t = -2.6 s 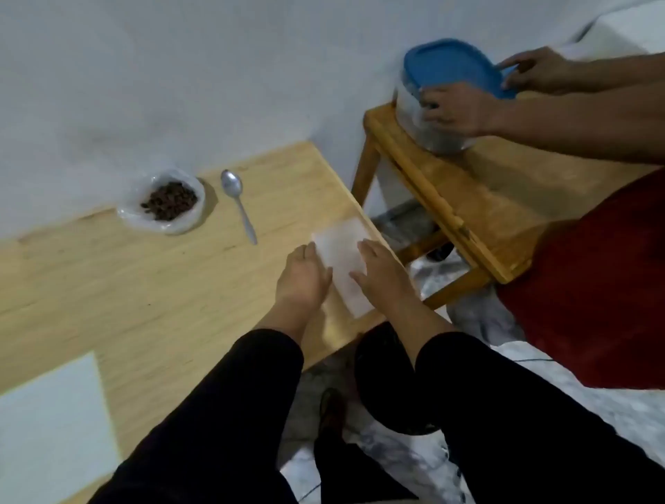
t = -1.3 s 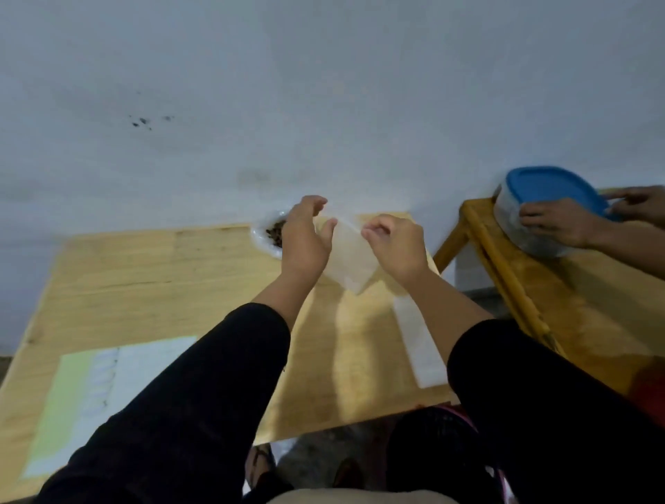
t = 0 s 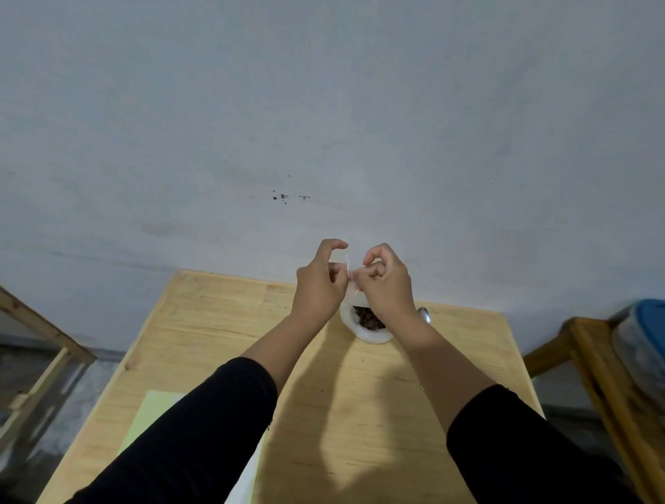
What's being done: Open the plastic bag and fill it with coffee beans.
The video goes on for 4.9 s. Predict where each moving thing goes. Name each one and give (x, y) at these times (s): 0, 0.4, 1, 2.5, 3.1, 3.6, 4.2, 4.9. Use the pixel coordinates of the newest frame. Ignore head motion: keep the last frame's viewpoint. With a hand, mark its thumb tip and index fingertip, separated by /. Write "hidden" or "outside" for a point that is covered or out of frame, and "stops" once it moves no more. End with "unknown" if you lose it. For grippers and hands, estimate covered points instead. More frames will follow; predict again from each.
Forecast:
translucent plastic zip bag: (353, 286) (365, 291) (357, 297) (335, 317) (344, 339) (352, 334) stops
metal spoon: (424, 317) (424, 317) (424, 317) (425, 331) (414, 323) (413, 328) (400, 325) (399, 328)
left hand: (342, 269)/(347, 249) (356, 275)/(365, 266) (373, 323)/(354, 248) (352, 322)/(321, 281) (366, 347)/(332, 306) (375, 341)/(337, 307) stops
right hand: (357, 270)/(363, 266) (357, 273)/(359, 274) (372, 281)/(353, 268) (430, 354)/(427, 355) (424, 323)/(418, 326) (430, 329)/(416, 326) (425, 322)/(411, 324) (409, 332)/(401, 328)

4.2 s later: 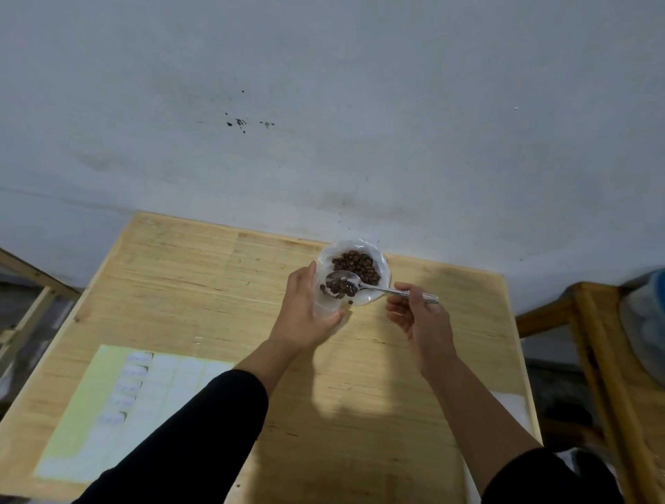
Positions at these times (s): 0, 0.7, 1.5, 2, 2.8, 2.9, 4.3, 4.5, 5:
translucent plastic zip bag: (328, 301) (329, 297) (329, 295) (330, 291) (329, 292) (330, 291) (328, 296) (327, 291) (275, 339)
metal spoon: (380, 289) (382, 290) (382, 282) (379, 291) (374, 283) (373, 284) (416, 294) stops
left hand: (348, 307)/(314, 259) (349, 308)/(312, 259) (349, 307)/(314, 255) (349, 304)/(313, 255) (350, 303)/(312, 254) (349, 303)/(313, 253) (356, 313)/(307, 255) (360, 322)/(307, 247) (262, 282)/(253, 249)
right hand: (410, 286)/(394, 287) (393, 294)/(385, 290) (411, 282)/(395, 280) (389, 294)/(382, 290) (398, 286)/(387, 279) (393, 290)/(385, 281) (363, 285)/(363, 279) (342, 276)/(338, 274) (316, 297)/(322, 271)

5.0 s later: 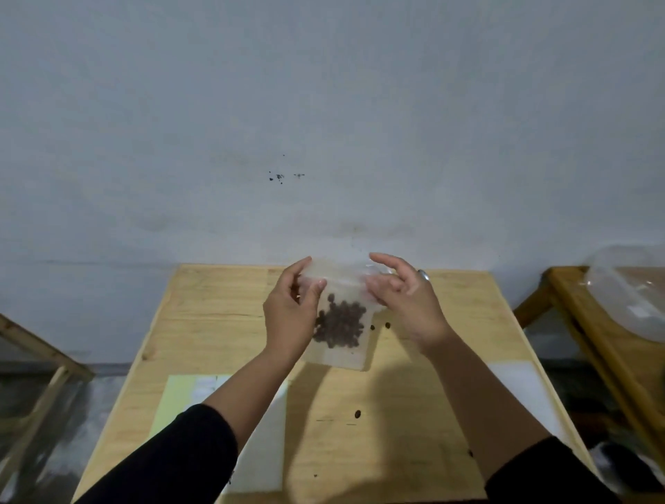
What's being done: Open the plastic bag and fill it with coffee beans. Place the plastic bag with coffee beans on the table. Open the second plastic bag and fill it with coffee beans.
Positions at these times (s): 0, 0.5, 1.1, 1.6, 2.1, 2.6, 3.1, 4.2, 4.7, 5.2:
translucent plastic zip bag: (340, 315) (335, 339) (336, 331) (333, 333) (329, 377) (328, 448) (334, 434) (337, 423) stops
translucent plastic zip bag: (524, 395) (524, 395) (524, 395) (524, 395) (524, 395) (524, 395) (524, 395) (524, 395) (503, 406) (507, 405)
left hand: (323, 277)/(312, 255) (321, 287)/(328, 283) (333, 288)/(334, 283) (331, 290)/(331, 289) (322, 335)/(326, 318) (314, 403)/(315, 386) (318, 396)/(318, 374) (492, 402)/(476, 369) (497, 378)/(483, 351) (491, 361)/(497, 364)
right hand: (367, 275)/(367, 258) (358, 290)/(357, 282) (341, 288)/(342, 283) (339, 293)/(341, 288) (340, 329)/(340, 320) (341, 398)/(338, 390) (347, 389)/(346, 376) (515, 425)/(524, 409) (508, 437)/(524, 408) (520, 420)/(530, 398)

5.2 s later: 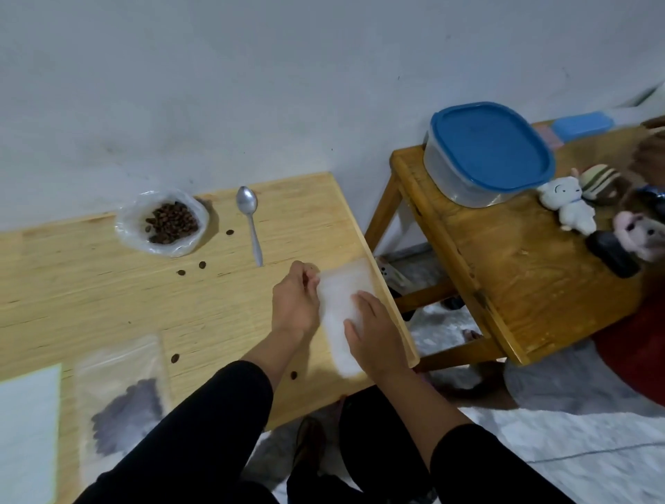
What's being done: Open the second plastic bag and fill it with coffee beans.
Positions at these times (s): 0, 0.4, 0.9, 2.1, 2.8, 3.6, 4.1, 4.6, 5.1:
translucent plastic zip bag: (346, 310) (312, 304) (162, 247) (5, 229) (78, 228) (56, 224) (56, 240) (70, 258) (80, 261)
left hand: (310, 276)/(314, 277) (282, 251)/(283, 250) (166, 241)/(157, 219) (26, 222)/(40, 207) (76, 206)/(80, 178) (84, 227)/(29, 158) (108, 262)/(54, 196) (124, 268)/(54, 228) (132, 267)/(64, 232)
right hand: (347, 324)/(357, 300) (329, 260)/(330, 245) (174, 231)/(166, 235) (42, 233)/(35, 215) (92, 206)/(79, 201) (116, 197)/(86, 199) (104, 220)/(77, 220) (244, 242)/(253, 235) (255, 236)/(257, 236)

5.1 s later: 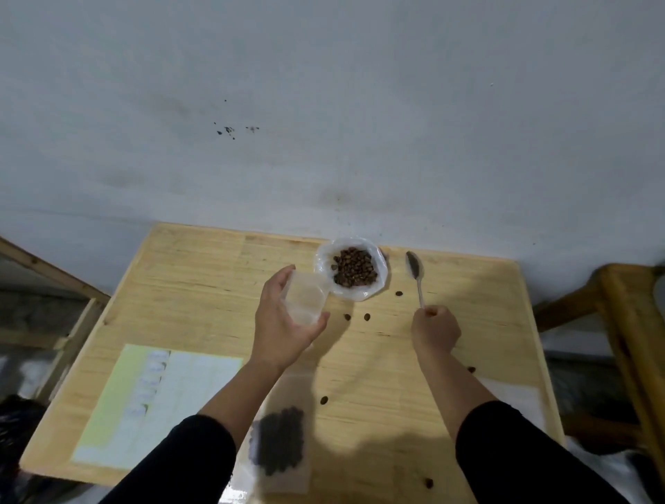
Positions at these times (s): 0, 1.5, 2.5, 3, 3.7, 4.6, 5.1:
translucent plastic zip bag: (304, 301) (322, 279) (325, 276) (326, 275) (327, 274) (325, 273) (321, 278)
metal spoon: (418, 283) (391, 268) (387, 282) (374, 258) (381, 289) (359, 280) (426, 293)
left hand: (329, 312)/(293, 266) (343, 293)/(311, 250) (348, 291)/(314, 247) (349, 289)/(315, 245) (350, 287)/(316, 244) (347, 286)/(317, 241) (343, 294)/(312, 249)
right hand: (426, 311)/(425, 310) (415, 268)/(397, 263) (399, 282)/(389, 278) (403, 262)/(388, 256) (390, 289)/(382, 284) (376, 312)/(377, 300) (429, 315)/(432, 309)

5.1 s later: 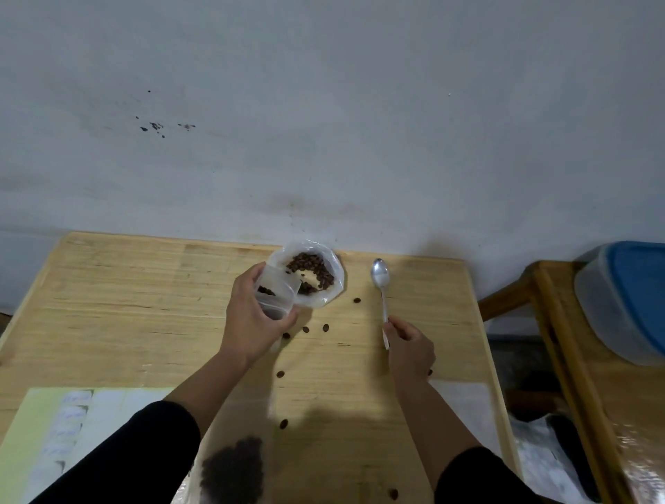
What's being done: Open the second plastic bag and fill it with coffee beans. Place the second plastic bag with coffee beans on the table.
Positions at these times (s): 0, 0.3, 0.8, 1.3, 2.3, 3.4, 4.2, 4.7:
translucent plastic zip bag: (276, 293) (285, 301) (256, 335) (36, 493) outside (203, 497) (216, 497) (216, 497)
left hand: (301, 309)/(264, 261) (311, 315)/(268, 266) (309, 368)/(251, 271) (113, 341)/(80, 320) (130, 355)/(127, 354) (206, 437)/(219, 395) (225, 454)/(236, 402) (391, 431)/(393, 391)
right hand: (388, 322)/(391, 316) (382, 321)/(380, 319) (279, 297)/(276, 300) (177, 345)/(174, 315) (159, 353)/(157, 348) (242, 435)/(243, 427) (263, 461)/(285, 420) (435, 454)/(459, 418)

